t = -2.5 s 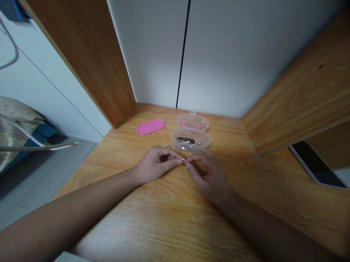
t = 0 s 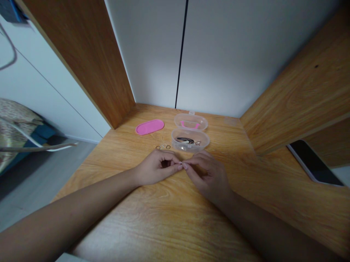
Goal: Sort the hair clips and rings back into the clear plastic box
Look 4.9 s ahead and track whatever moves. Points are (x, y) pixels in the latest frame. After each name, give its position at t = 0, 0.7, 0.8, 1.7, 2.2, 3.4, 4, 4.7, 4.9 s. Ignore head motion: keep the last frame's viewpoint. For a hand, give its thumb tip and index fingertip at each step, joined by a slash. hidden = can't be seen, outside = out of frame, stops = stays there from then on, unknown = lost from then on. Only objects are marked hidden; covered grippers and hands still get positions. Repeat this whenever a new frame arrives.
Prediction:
pink oval tray insert: (150, 127) (150, 127) (150, 127) (150, 127) (150, 127) (150, 127) (151, 122) (190, 142) (202, 132)
small pink ring: (182, 164) (181, 161) (181, 161) (181, 162) (182, 164) (179, 165) (177, 170) stops
small pink ring: (183, 164) (182, 161) (182, 161) (182, 162) (182, 164) (179, 165) (177, 170) stops
left hand: (183, 167)/(182, 172) (182, 164)/(182, 170) (182, 164)/(183, 170) (182, 162)/(180, 167) (181, 163)/(180, 167) (165, 144)/(164, 142) (151, 129)/(144, 118) (171, 156)/(173, 130) (171, 154)/(176, 133)
right hand: (186, 164)/(184, 167) (184, 165)/(183, 162) (184, 165)/(183, 162) (185, 166)/(183, 162) (185, 164)/(183, 164) (184, 167)/(180, 168) (181, 167)/(179, 169) (195, 155)/(194, 146) (205, 145)/(202, 140)

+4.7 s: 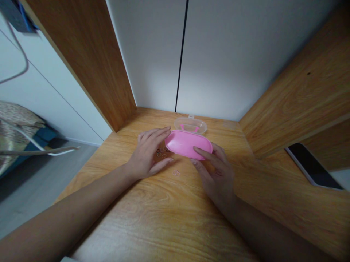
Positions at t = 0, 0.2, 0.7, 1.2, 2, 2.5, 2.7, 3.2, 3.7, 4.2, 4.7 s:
pink oval tray insert: (189, 145) (201, 135) (191, 139) stops
left hand: (171, 159)/(173, 134) (171, 157)/(176, 136) (172, 156)/(175, 138) (170, 156)/(177, 138) (169, 157)/(178, 139) (170, 157)/(178, 136) (170, 156)/(180, 140) (165, 153)/(175, 137) (166, 159)/(170, 158) (176, 174)/(174, 173) (176, 173)/(177, 171)
right hand: (195, 158)/(193, 149) (205, 148)/(201, 143) (197, 149)/(194, 146) (198, 149)/(195, 141) (191, 160)/(192, 140) (192, 160)/(193, 138) (193, 160)/(189, 143) (191, 166)/(183, 163) (180, 173)/(177, 174) (180, 172)/(179, 173) (182, 169)/(179, 168)

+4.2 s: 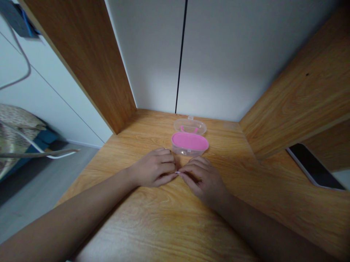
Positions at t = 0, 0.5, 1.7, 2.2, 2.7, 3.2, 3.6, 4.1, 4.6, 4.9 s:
small pink ring: (177, 172) (178, 171) (172, 155) (177, 164) (178, 168) (178, 170) (177, 170) (177, 171) (179, 171) (181, 173)
small pink ring: (178, 172) (179, 171) (195, 154) (182, 166) (180, 169) (179, 170) (178, 171) (177, 171) (180, 171) (182, 173)
left hand: (176, 176)/(175, 174) (177, 174)/(177, 173) (170, 159)/(174, 159) (176, 168)/(177, 167) (177, 173)/(176, 171) (177, 174)/(175, 174) (176, 173)/(175, 175) (176, 174)/(175, 177) (177, 175)/(180, 175) (178, 176)/(183, 176)
right hand: (180, 174)/(180, 175) (182, 171)/(180, 170) (196, 157)/(195, 164) (186, 169)/(184, 172) (184, 169)/(180, 171) (181, 170)/(182, 172) (181, 175)/(177, 171) (182, 174)/(177, 172) (182, 174)/(179, 171) (184, 174)/(181, 173)

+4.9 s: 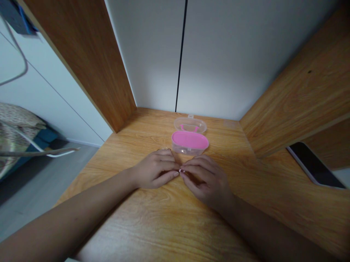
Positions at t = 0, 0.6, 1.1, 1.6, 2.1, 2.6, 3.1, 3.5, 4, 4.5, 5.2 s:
small pink ring: (181, 171) (180, 176) (179, 173) (181, 175) (180, 174) (177, 168) (178, 169) (180, 172) (179, 174) (172, 158) (178, 134)
small pink ring: (182, 171) (180, 176) (180, 173) (181, 175) (180, 174) (177, 168) (178, 169) (180, 172) (179, 174) (172, 158) (178, 134)
left hand: (178, 174)/(183, 174) (182, 182)/(182, 178) (182, 178)/(182, 178) (181, 179)/(185, 177) (181, 178)/(181, 176) (177, 174)/(177, 169) (180, 173)/(178, 173) (181, 177)/(179, 176) (181, 178)/(180, 176) (174, 164)/(172, 160) (177, 134)/(177, 135)

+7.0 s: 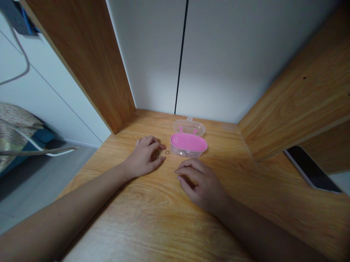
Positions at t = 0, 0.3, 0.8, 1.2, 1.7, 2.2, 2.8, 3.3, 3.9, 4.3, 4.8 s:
left hand: (164, 158)/(165, 150) (165, 158)/(166, 153) (169, 164)/(169, 156) (167, 162)/(167, 160) (167, 164)/(168, 164) (169, 163)/(168, 164) (171, 167)/(175, 158) stops

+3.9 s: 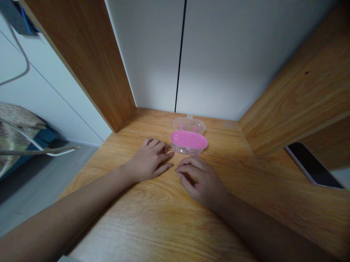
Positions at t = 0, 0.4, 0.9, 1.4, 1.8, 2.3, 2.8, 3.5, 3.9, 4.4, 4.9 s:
small yellow ring: hidden hidden hidden hidden hidden hidden hidden (170, 158) (170, 158) (171, 160) (177, 169)
left hand: (172, 166)/(175, 155) (171, 163)/(173, 155) (170, 165)/(173, 155) (171, 164)/(174, 155) (171, 165)/(175, 155) (169, 162)/(168, 158) (163, 159)/(162, 158) (170, 160)/(168, 159) (171, 160)/(167, 156) (170, 160)/(168, 159) (175, 167)/(174, 168)

